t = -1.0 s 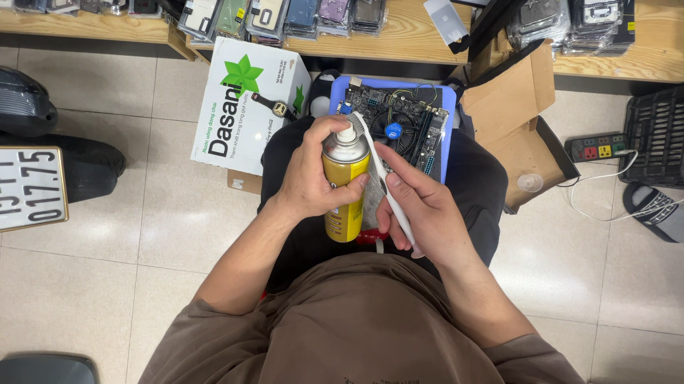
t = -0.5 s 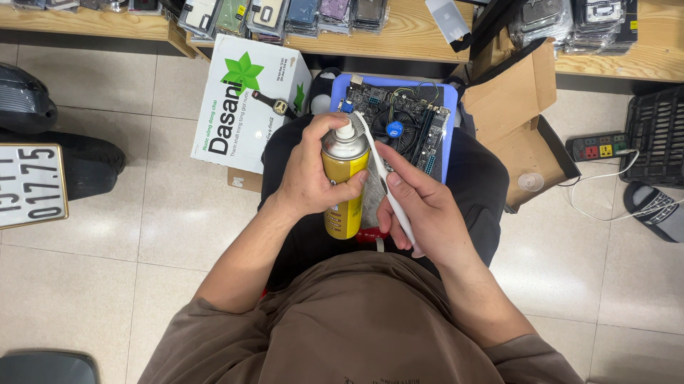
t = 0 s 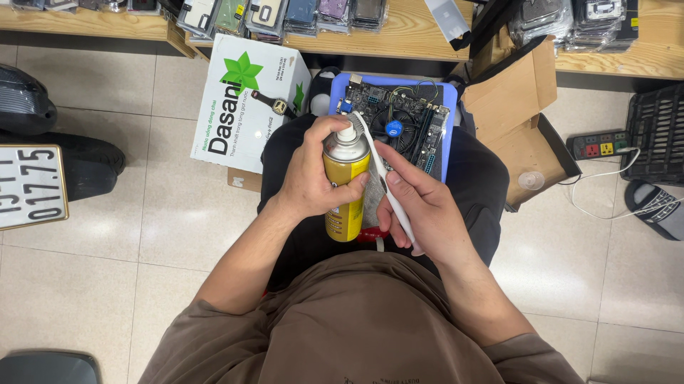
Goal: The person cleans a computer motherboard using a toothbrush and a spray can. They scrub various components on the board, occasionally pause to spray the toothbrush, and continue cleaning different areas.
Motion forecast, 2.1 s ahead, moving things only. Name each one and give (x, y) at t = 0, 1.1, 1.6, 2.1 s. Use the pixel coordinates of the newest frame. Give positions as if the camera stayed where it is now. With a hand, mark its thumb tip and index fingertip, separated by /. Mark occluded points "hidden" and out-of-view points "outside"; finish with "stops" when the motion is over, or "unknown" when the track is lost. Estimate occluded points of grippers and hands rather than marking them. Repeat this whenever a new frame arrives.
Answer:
yellow spray can: (345, 182) (217, 110) (229, 136) (230, 137)
white toothbrush: (386, 182) (454, 155) (447, 131) (442, 131)
left hand: (366, 175)/(341, 125) (218, 98)/(132, 62) (236, 134)/(198, 116) (237, 132)/(187, 114)
right hand: (393, 177)/(378, 145) (453, 158)/(459, 128) (446, 148)/(442, 129) (441, 151)/(440, 128)

